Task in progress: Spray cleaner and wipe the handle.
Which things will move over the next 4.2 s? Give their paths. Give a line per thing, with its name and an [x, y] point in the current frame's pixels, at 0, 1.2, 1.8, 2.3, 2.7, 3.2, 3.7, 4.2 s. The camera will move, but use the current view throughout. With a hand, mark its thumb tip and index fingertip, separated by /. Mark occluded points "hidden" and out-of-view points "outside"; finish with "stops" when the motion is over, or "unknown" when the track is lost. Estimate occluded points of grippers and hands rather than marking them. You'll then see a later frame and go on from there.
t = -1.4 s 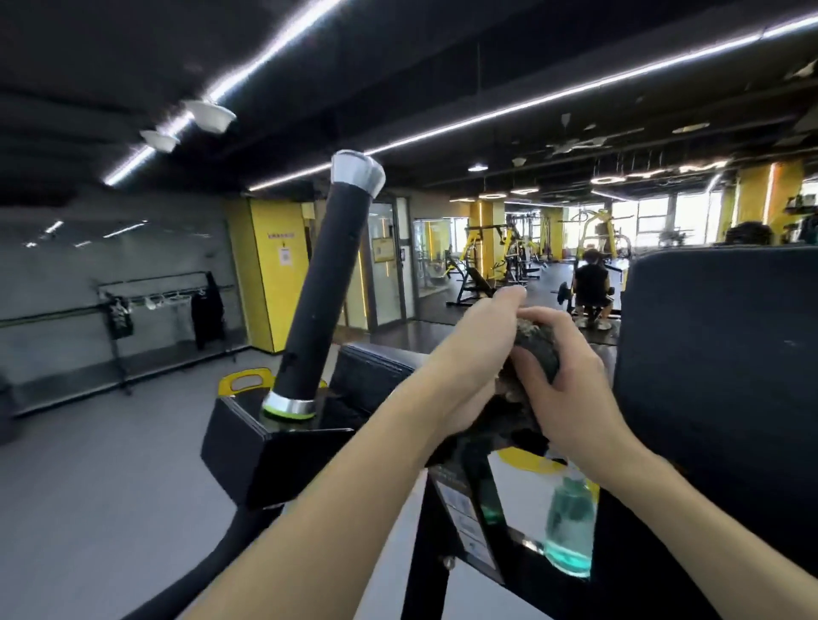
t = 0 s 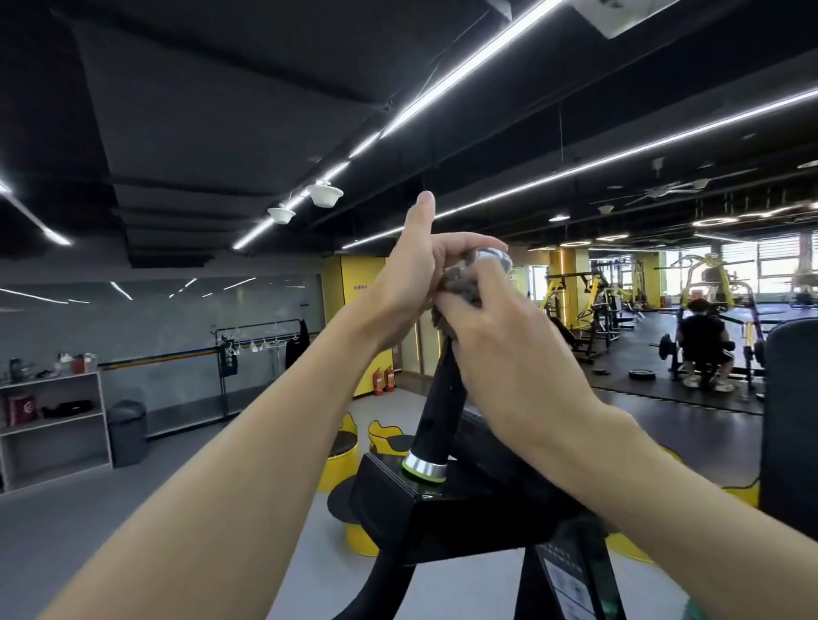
dark grey cleaning cloth: [458, 294] [507, 327] [512, 326] [474, 455] [408, 262] [447, 294] [447, 272] [431, 320]
left hand: [427, 196]/[505, 257] [423, 210]/[502, 256] [427, 219]/[503, 256] [443, 228]/[495, 240] [388, 229]/[447, 253] [453, 257]/[472, 290] [461, 247]/[462, 259] [435, 285]/[451, 296]
right hand: [456, 352]/[448, 320] [503, 347]/[489, 304] [498, 332]/[495, 308] [483, 474]/[458, 467] [404, 276]/[395, 239] [479, 242]/[453, 248] [480, 242]/[456, 257] [481, 245]/[461, 258]

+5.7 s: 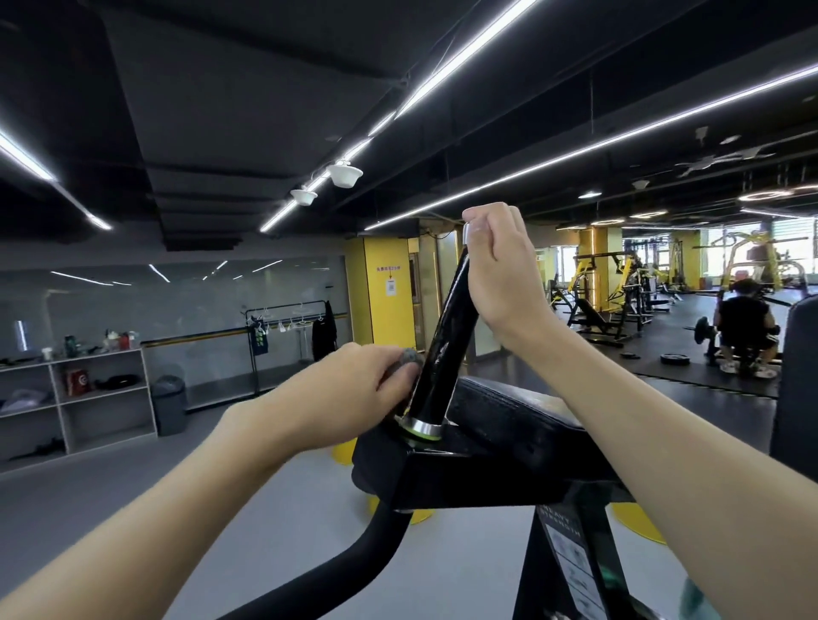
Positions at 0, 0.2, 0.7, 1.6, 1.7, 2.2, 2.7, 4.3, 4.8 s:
dark grey cleaning cloth: [404, 366] [455, 265] [528, 293] [567, 395] [663, 390] outside outside hidden hidden
green spray bottle with white trigger: [695, 600] [695, 600] [695, 600] [695, 600] [695, 600] [695, 600] [712, 548] hidden hidden
left hand: [419, 357]/[406, 387] [462, 260]/[454, 277] [509, 216]/[525, 309] [567, 269]/[554, 232] [652, 278]/[657, 260] [746, 508]/[763, 515] [760, 564]/[676, 509] unknown
right hand: [480, 220]/[459, 228] [489, 225]/[467, 202] [494, 293]/[508, 256] [538, 394]/[536, 378] [609, 382]/[624, 383] outside outside unknown

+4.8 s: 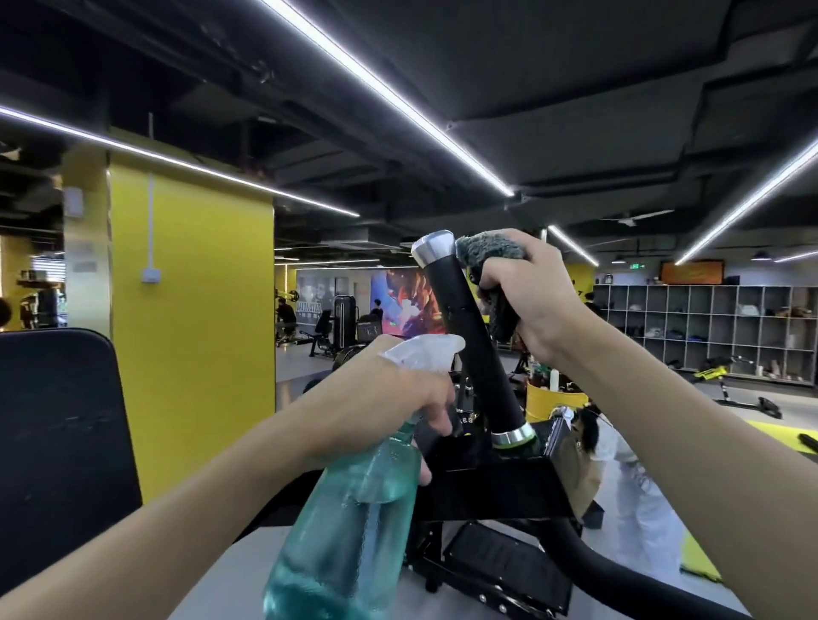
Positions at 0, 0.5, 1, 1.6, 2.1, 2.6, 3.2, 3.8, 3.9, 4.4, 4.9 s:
dark grey cleaning cloth: [491, 262] [486, 276] [273, 393] [234, 450] [232, 451] [236, 434] [432, 290] [473, 305] [481, 298] [477, 288] [489, 303]
green spray bottle with white trigger: [357, 511] [364, 541] [219, 521] [204, 587] outside outside stops
left hand: [425, 446]/[426, 440] [445, 413]/[436, 415] [250, 388]/[249, 414] [213, 480]/[195, 505] [207, 545]/[203, 549] [203, 489]/[208, 492] [422, 217]/[446, 239] [432, 204]/[461, 249] [429, 202]/[459, 250] [416, 196]/[464, 245] [415, 199]/[465, 246]
right hand: [487, 288]/[465, 256] [481, 293]/[460, 273] [273, 399]/[253, 384] [251, 449]/[243, 440] [252, 450]/[241, 441] [247, 439]/[229, 426] [428, 317]/[426, 263] [469, 319]/[459, 293] [471, 307]/[458, 284] [474, 307]/[455, 270] [486, 324]/[454, 292]

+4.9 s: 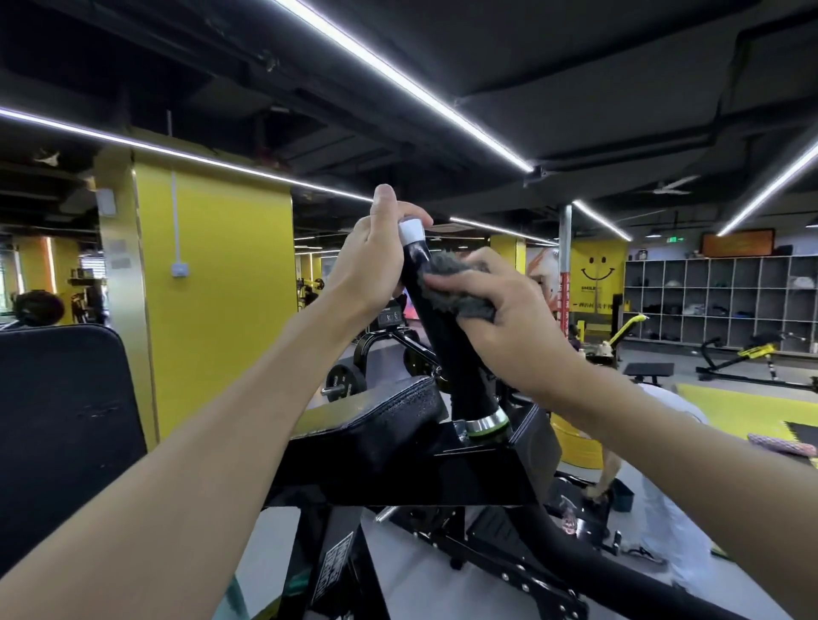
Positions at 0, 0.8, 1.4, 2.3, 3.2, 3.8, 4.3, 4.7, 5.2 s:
dark grey cleaning cloth: [458, 289] [473, 304] [443, 271] [399, 298] [445, 412] [418, 359] [412, 341] [417, 265] [476, 313]
left hand: [379, 185]/[436, 231] [378, 188]/[434, 228] [372, 209]/[379, 240] [398, 294]/[409, 292] [446, 414]/[451, 413] [422, 353]/[440, 351] [383, 318]/[426, 319] [394, 225]/[428, 225] [395, 228]/[416, 211]
right hand: [456, 311]/[421, 280] [459, 302]/[430, 266] [425, 281]/[432, 238] [430, 262]/[411, 214] [431, 267]/[420, 215] [442, 276]/[424, 232] [405, 332]/[388, 279] [394, 287]/[395, 235] [467, 305]/[433, 294]

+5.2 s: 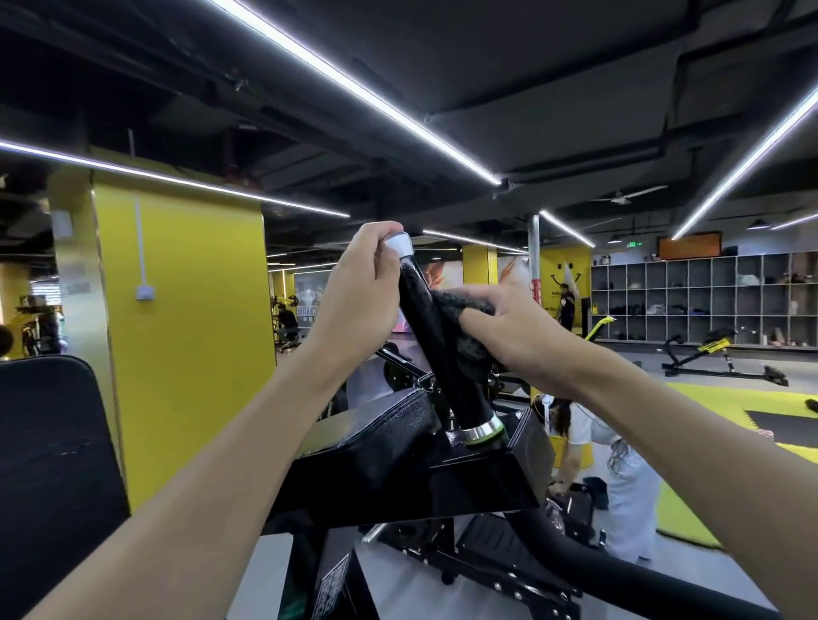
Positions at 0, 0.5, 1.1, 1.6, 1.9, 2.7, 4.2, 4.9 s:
dark grey cleaning cloth: [465, 323] [460, 320] [385, 359] [154, 536] [108, 602] outside hidden hidden
left hand: [383, 244]/[402, 227] [386, 248]/[401, 228] [365, 302]/[372, 288] [158, 501]/[175, 507] [123, 598]/[125, 612] outside unknown
right hand: [456, 316]/[423, 307] [452, 314]/[420, 311] [384, 371]/[355, 326] [141, 519]/[163, 494] [199, 588]/[206, 599] outside unknown

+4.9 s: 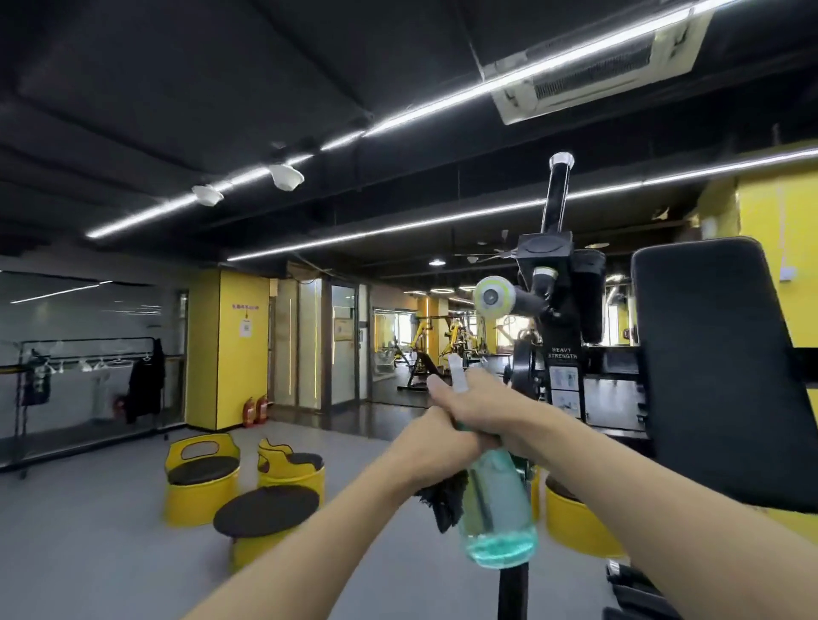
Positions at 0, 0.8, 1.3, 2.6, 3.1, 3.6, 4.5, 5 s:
dark grey cleaning cloth: [444, 496] [377, 461] [419, 405] outside outside outside [570, 312] [546, 278]
green spray bottle with white trigger: [489, 486] [360, 441] [371, 392] outside outside outside hidden hidden
left hand: [503, 440]/[491, 429] [421, 403]/[410, 412] [448, 350]/[465, 362] outside outside outside [481, 253]/[488, 283] [498, 249]/[498, 275]
right hand: [429, 370]/[449, 383] [457, 360]/[457, 364] [531, 345]/[519, 338] outside outside outside [550, 318]/[550, 301] [549, 278]/[546, 268]

